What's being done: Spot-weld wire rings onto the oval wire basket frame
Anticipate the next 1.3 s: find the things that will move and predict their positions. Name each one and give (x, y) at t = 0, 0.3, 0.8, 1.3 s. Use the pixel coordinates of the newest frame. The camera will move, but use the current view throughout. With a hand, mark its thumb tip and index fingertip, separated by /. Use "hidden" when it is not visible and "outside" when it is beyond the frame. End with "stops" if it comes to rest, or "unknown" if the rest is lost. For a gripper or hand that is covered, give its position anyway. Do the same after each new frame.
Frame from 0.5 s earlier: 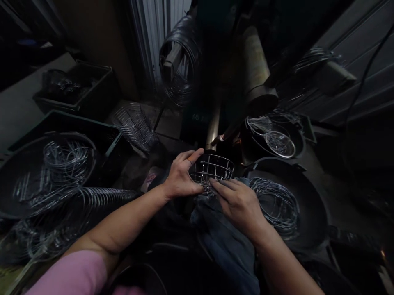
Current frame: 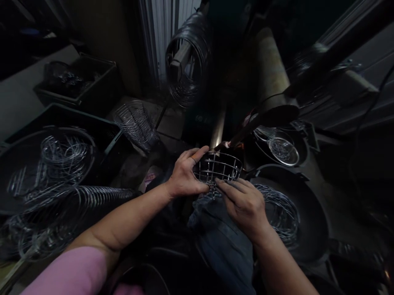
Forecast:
oval wire basket frame: (217, 171) (220, 165) (219, 161) (220, 156)
left hand: (207, 183)/(209, 147) (209, 176)/(211, 140) (214, 166)/(211, 133) (217, 157)/(211, 125)
right hand: (224, 186)/(214, 181) (227, 177)/(217, 171) (225, 163)/(218, 161) (240, 159)/(237, 148)

